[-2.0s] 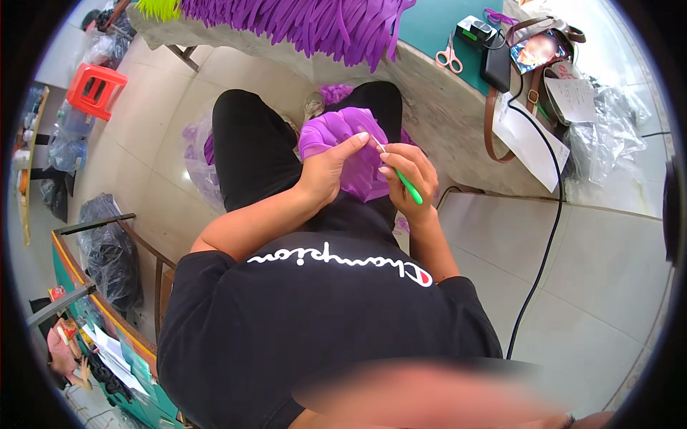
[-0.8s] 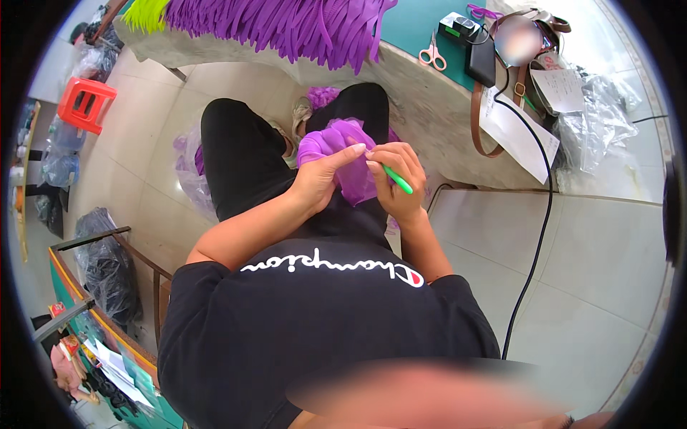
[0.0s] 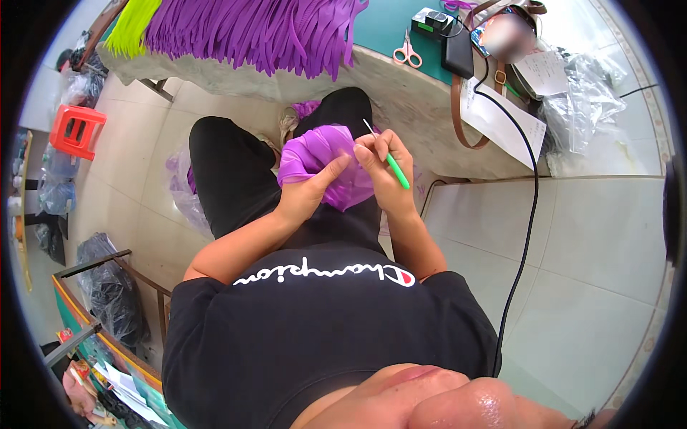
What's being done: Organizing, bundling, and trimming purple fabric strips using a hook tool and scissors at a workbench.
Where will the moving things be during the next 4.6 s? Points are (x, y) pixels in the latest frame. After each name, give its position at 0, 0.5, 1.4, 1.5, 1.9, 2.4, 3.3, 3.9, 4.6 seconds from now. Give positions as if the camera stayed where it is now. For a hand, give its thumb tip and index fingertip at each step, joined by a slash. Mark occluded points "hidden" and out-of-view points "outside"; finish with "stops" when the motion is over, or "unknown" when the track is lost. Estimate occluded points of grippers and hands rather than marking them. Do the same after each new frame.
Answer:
purple slotted fabric piece: (325, 163) (334, 163) (342, 168) (343, 172) (341, 182) (339, 180) (332, 178) (342, 168) (349, 170)
green-handled hook tool: (391, 160) (397, 153) (421, 137) (425, 132) (413, 121) (392, 164) (386, 168) (416, 161) (431, 158)
left hand: (347, 158)/(342, 155) (343, 156)/(347, 142) (343, 169)/(358, 145) (334, 168)/(355, 142) (359, 184)/(365, 164) (352, 163)/(350, 151) (342, 157)/(340, 148) (342, 152)/(338, 144) (318, 147)/(347, 135)
right hand: (358, 149)/(380, 156) (363, 141)/(385, 152) (393, 131)/(417, 135) (390, 129)/(418, 133) (375, 121)/(407, 123) (362, 153)/(386, 163) (353, 158)/(378, 166) (383, 148)/(405, 158) (404, 142)/(423, 153)

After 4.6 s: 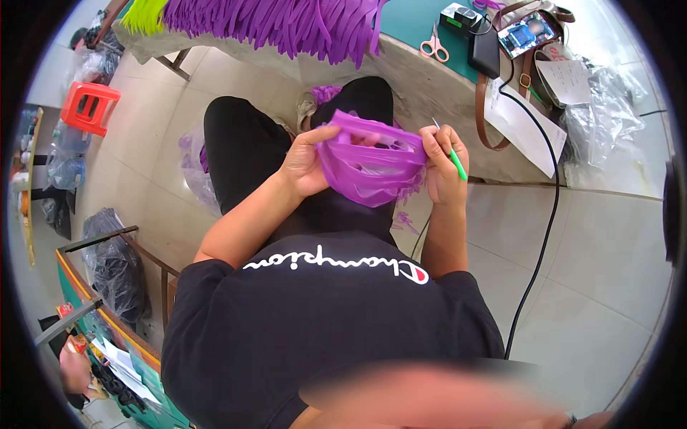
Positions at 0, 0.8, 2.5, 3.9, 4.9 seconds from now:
purple slotted fabric piece: (369, 160) (358, 159) (345, 151) stops
green-handled hook tool: (453, 156) (453, 178) (416, 157) (448, 160) (430, 44)
left hand: (339, 133)/(369, 124) (343, 122)/(347, 125) (363, 151)/(357, 136) (371, 146)/(369, 134) (357, 136)/(359, 126)
right hand: (427, 136)/(445, 150) (419, 164)/(439, 173) (380, 145)/(407, 147) (412, 142)/(437, 153) (429, 46)/(442, 46)

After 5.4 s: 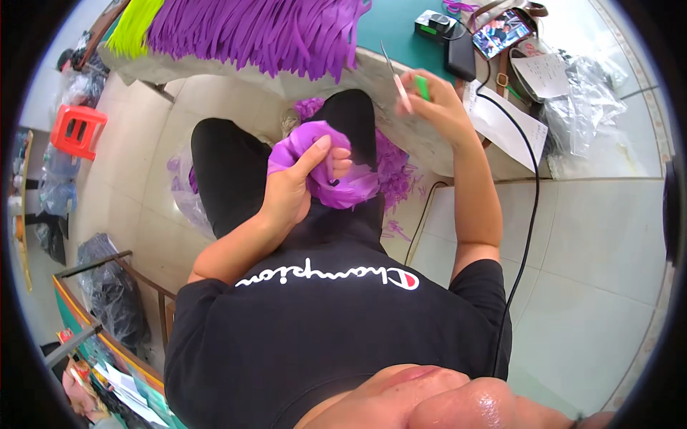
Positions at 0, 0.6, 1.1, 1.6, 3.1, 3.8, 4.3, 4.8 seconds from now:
purple slotted fabric piece: (320, 163) (322, 163) (324, 166) (324, 166) (333, 161) (332, 164) (334, 166) (336, 170)
green-handled hook tool: (422, 87) (421, 169) (418, 166) (417, 163) (415, 130) (416, 176) stops
pink-handled scissors: (397, 82) (387, 181) (384, 179) (384, 178) (405, 131) (395, 187) (393, 186) (398, 188)
left hand: (325, 138)/(335, 140) (336, 139)/(344, 143) (333, 139)/(345, 146) (335, 142)/(344, 148) (348, 155)/(355, 152) (355, 161)/(362, 152) (357, 166)/(364, 159) (357, 174)/(369, 158)
right hand: (403, 96)/(400, 89) (400, 202)/(394, 187) (395, 199)/(393, 183) (399, 194)/(393, 185) (379, 149)/(387, 132) (395, 216)/(400, 204) (393, 215)/(399, 201) (402, 216)/(406, 201)

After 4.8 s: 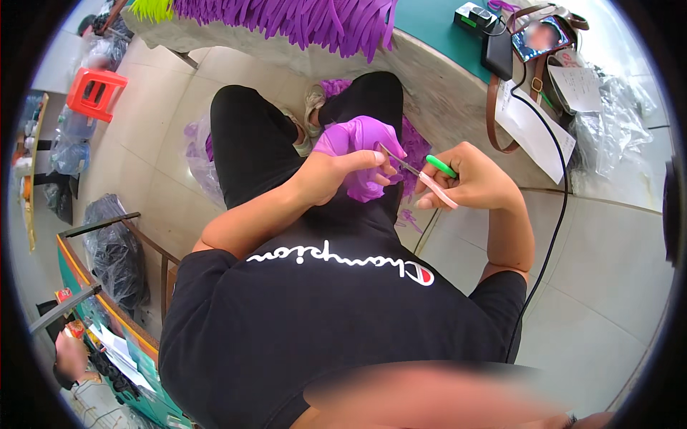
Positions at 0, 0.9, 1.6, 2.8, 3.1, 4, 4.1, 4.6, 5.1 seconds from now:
purple slotted fabric piece: (360, 150) (357, 140) (306, 106) (287, 88) (283, 81) (345, 104) (342, 106) (374, 138) (370, 129)
green-handled hook tool: (443, 167) (415, 147) hidden (415, 33) (391, 94) (474, 116) (468, 122) (478, 137) (464, 126)
pink-handled scissors: (423, 177) (409, 146) (494, 160) (439, 22) stops
left hand: (381, 157)/(395, 142) (375, 137)/(385, 128) (230, 69)/(250, 41) (280, 65)/(312, 36) (201, 15)/outside (253, 73)/(287, 73) (260, 79)/(296, 77) (318, 95)/(368, 98) (361, 128)/(363, 107)
right hand: (422, 206)/(428, 191) (385, 151)/(398, 134) (493, 163)/(488, 155) (388, 43)/(396, 35) (370, 108)/(370, 102) (448, 112)/(446, 112) (440, 120)/(444, 119) (451, 139)/(458, 136) (457, 128)/(443, 132)

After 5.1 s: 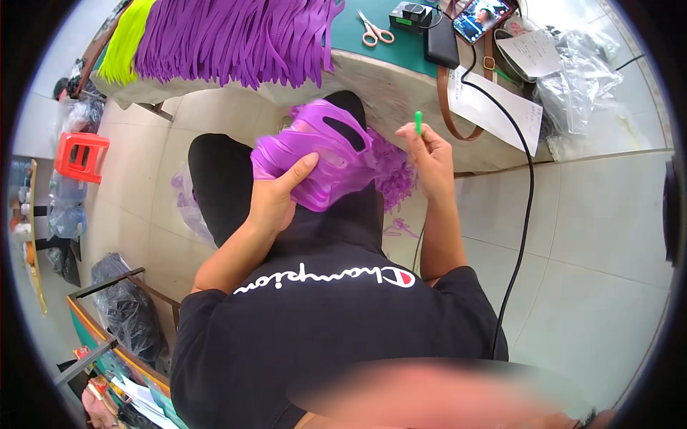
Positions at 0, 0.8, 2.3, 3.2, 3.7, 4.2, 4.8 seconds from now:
purple slotted fabric piece: (320, 154) (326, 168) (325, 175) (323, 172) (335, 179) (319, 168) (312, 163)
green-handled hook tool: (419, 125) (389, 132) (395, 150) (395, 161) (402, 148) (394, 159) (382, 150)
left hand: (311, 156)/(310, 135) (313, 157)/(320, 152) (302, 147)/(317, 145) (296, 144)/(317, 143) (306, 147)/(340, 149) (317, 169)/(316, 146) (317, 165)/(312, 143)
right hand: (411, 130)/(400, 137) (380, 123)/(367, 118) (381, 139)/(366, 131) (386, 152)/(363, 143) (390, 127)/(383, 132) (354, 142)/(383, 153) (340, 136)/(369, 144)

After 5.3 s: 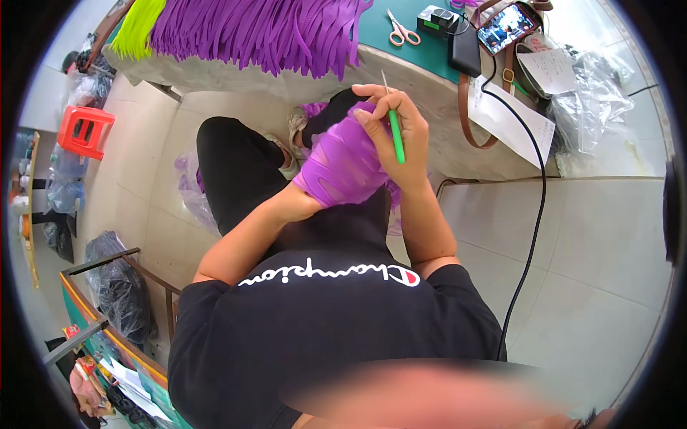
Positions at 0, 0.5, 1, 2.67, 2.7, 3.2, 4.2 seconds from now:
purple slotted fabric piece: (343, 162) (347, 165) (330, 153) (325, 150) (325, 150) (329, 152) (324, 144)
green-handled hook tool: (394, 124) (426, 153) (400, 158) (376, 177) (378, 176) (387, 186) (397, 168)
left hand: (348, 197)/(352, 142) (336, 139)/(354, 135) (337, 149)/(342, 134) (329, 139)/(330, 128) (327, 138)/(329, 127) (336, 141)/(335, 129) (335, 145)/(327, 123)
right hand: (358, 115)/(380, 118) (417, 131)/(400, 113) (371, 148)/(368, 147) (358, 142)/(368, 152) (361, 142)/(371, 153) (374, 166)/(372, 162) (367, 143)/(374, 164)

